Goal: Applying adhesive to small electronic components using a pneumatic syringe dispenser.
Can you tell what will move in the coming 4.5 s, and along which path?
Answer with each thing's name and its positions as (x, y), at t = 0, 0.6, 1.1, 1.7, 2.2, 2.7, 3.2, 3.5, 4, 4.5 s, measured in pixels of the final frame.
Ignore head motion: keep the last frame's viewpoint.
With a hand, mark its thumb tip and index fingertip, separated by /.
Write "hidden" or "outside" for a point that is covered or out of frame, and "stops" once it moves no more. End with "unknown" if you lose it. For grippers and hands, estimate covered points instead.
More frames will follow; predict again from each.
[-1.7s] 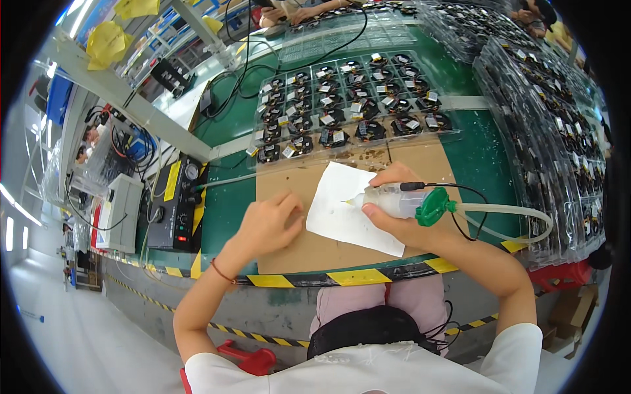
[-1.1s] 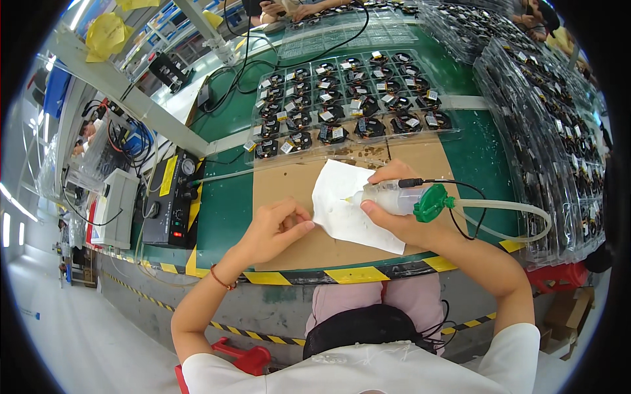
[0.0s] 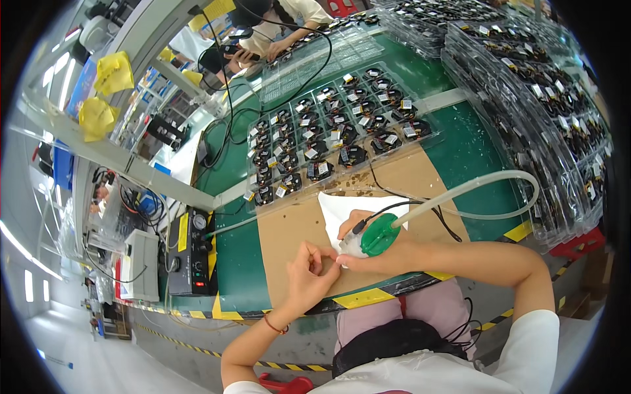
glue syringe with green cap: (367, 239) (382, 213) (384, 214) (382, 208) (378, 211) (380, 211) (387, 221) (388, 218) (392, 205) (393, 200)
white paper tissue: (357, 219) (351, 232) stops
round black electronic module with battery: (319, 170) (319, 170) (319, 170) (319, 170) (318, 170) (260, 211) (285, 268) (303, 278) (324, 277) (343, 284)
left hand: (339, 262)/(319, 260) (214, 307)/(261, 272) (415, 341)/outside (310, 176)/(304, 168) (311, 173)/(301, 156) (259, 203)/(260, 194) (281, 254)/(287, 248) (309, 264)/(311, 239) (313, 297)/(325, 257) (333, 307)/(346, 264)
right hand: (343, 263)/(348, 244) (351, 237)/(359, 215) (353, 232)/(360, 213) (355, 225)/(359, 208) (349, 231)/(357, 212) (350, 233)/(357, 214) (358, 235)/(359, 212) (367, 234)/(370, 194) (370, 214)/(374, 187) (368, 210)/(373, 186)

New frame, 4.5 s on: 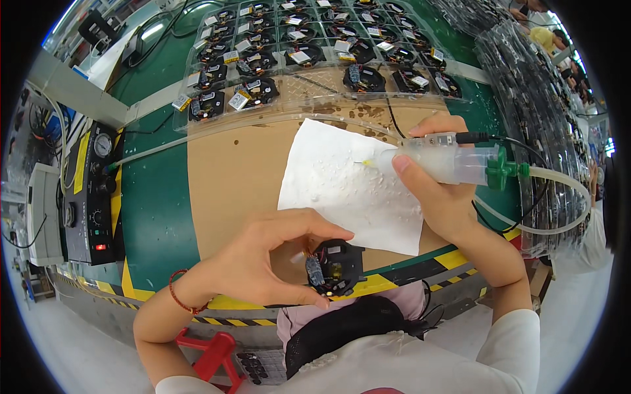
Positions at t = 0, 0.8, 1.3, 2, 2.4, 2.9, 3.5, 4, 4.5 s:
glue syringe with green cap: (446, 164) (420, 293) (410, 304) (403, 309) (400, 309) (392, 309) (398, 309) (405, 304) (419, 284)
round black electronic module with battery: (333, 268) (339, 253) (341, 250) (342, 249) (341, 249) (340, 247) (340, 248) (339, 248) (338, 254)
left hand: (322, 305)/(346, 240) (335, 280)/(338, 231) (338, 275)/(342, 227) (339, 273)/(344, 226) (339, 277)/(342, 228) (339, 277)/(329, 227) (339, 277)/(328, 228) (342, 279)/(326, 228) (342, 285)/(324, 234)
right hand: (396, 163)/(418, 131) (375, 305)/(397, 271) (370, 314)/(390, 287) (367, 313)/(386, 297) (366, 311)/(385, 302) (360, 309)/(381, 311) (365, 309)/(386, 309) (371, 312)/(392, 295) (374, 302)/(394, 269)

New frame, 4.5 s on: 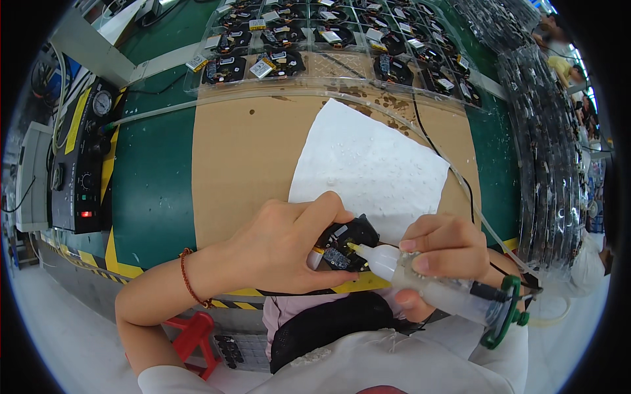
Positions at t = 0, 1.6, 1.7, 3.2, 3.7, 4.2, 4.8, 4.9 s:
glue syringe with green cap: (439, 284) (463, 245) (463, 245) (457, 252) (452, 255) (455, 252) (462, 271) (452, 276)
round black electronic module with battery: (348, 244) (348, 248) (348, 248) (345, 250) (345, 250) (346, 248) (336, 225) (333, 221)
left hand: (350, 277)/(339, 221) (350, 282)/(347, 224) (350, 282)/(347, 224) (343, 278)/(354, 230) (345, 278)/(356, 230) (344, 279)/(353, 227) (337, 238)/(329, 207) (332, 229)/(326, 200)
right hand: (388, 298)/(418, 266) (416, 263)/(443, 216) (416, 263)/(443, 216) (405, 273)/(436, 224) (397, 276)/(429, 226) (402, 272)/(432, 223) (427, 299)/(469, 242) (404, 303)/(441, 257)

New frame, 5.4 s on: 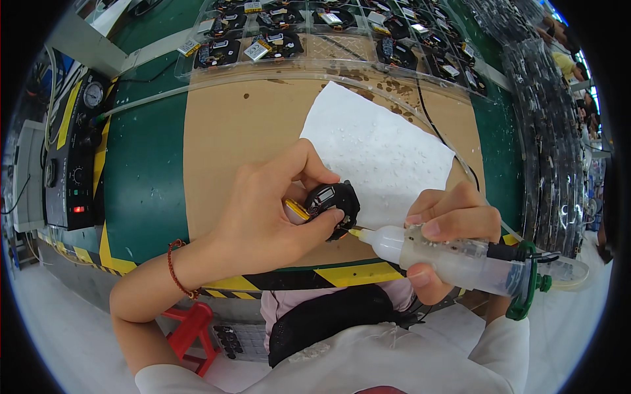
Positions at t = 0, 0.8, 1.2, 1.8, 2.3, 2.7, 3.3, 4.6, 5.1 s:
glue syringe with green cap: (454, 260) (456, 251) (457, 248) (455, 248) (457, 249) (455, 241) (453, 237) (457, 232) (463, 240)
left hand: (331, 215)/(326, 181) (332, 211)/(323, 178) (331, 214)/(322, 185) (331, 214)/(321, 188) (331, 214)/(323, 189) (330, 218)/(322, 192) stops
right hand: (397, 288)/(436, 234) (399, 270)/(436, 219) (400, 268)/(434, 216) (395, 267)/(433, 214) (399, 266)/(436, 215) (404, 263)/(442, 209) (398, 253)/(435, 200) (398, 239)/(432, 188) (407, 246)/(439, 198)

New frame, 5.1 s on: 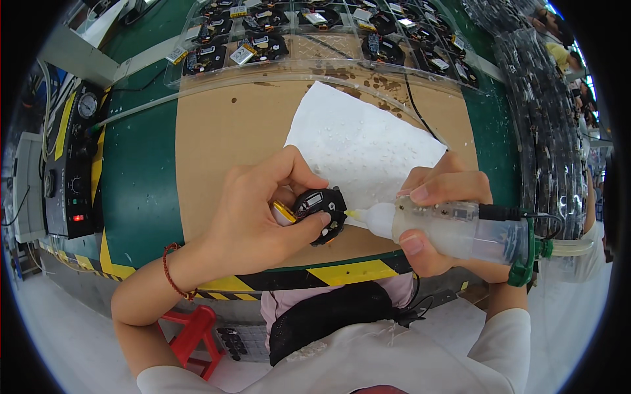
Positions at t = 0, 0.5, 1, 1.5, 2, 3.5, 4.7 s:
glue syringe with green cap: (449, 232) (445, 231) (436, 258) (435, 244) (419, 255) (413, 238) (499, 199)
round black electronic module with battery: (320, 214) (311, 210) (294, 63) (320, 46) stops
round black electronic module with battery: (319, 19) (319, 19) (319, 19) (319, 19) (319, 19) (301, 30) (352, 235)
left hand: (320, 220)/(312, 193) (314, 216)/(308, 190) (298, 67)/(299, 42) (282, 39)/(277, 26) (287, 112)/(271, 112) (299, 25)/(282, 20) (341, 272)/(360, 204)
right hand: (392, 241)/(421, 191) (388, 234)/(416, 194) (386, 252)/(433, 240) (390, 227)/(432, 218) (379, 235)/(408, 226) (377, 219)/(405, 207) (489, 208)/(496, 148)

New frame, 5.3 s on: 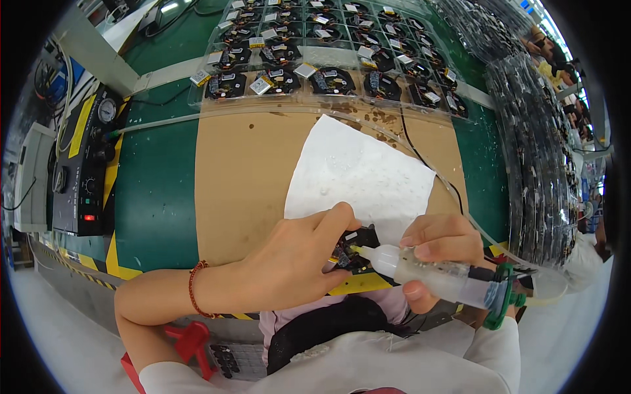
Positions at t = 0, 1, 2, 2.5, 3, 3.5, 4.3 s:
glue syringe with green cap: (437, 277) (429, 298) (407, 301) (403, 301) (405, 304) (407, 301) (439, 271)
left hand: (344, 270)/(349, 227) (343, 273)/(352, 231) (351, 272)/(335, 227) stops
right hand: (396, 295)/(423, 252) (389, 303)/(411, 276) (375, 304)/(398, 296) (372, 302)/(396, 298) (373, 305)/(394, 300) (377, 304)/(398, 295) (397, 286)/(422, 245)

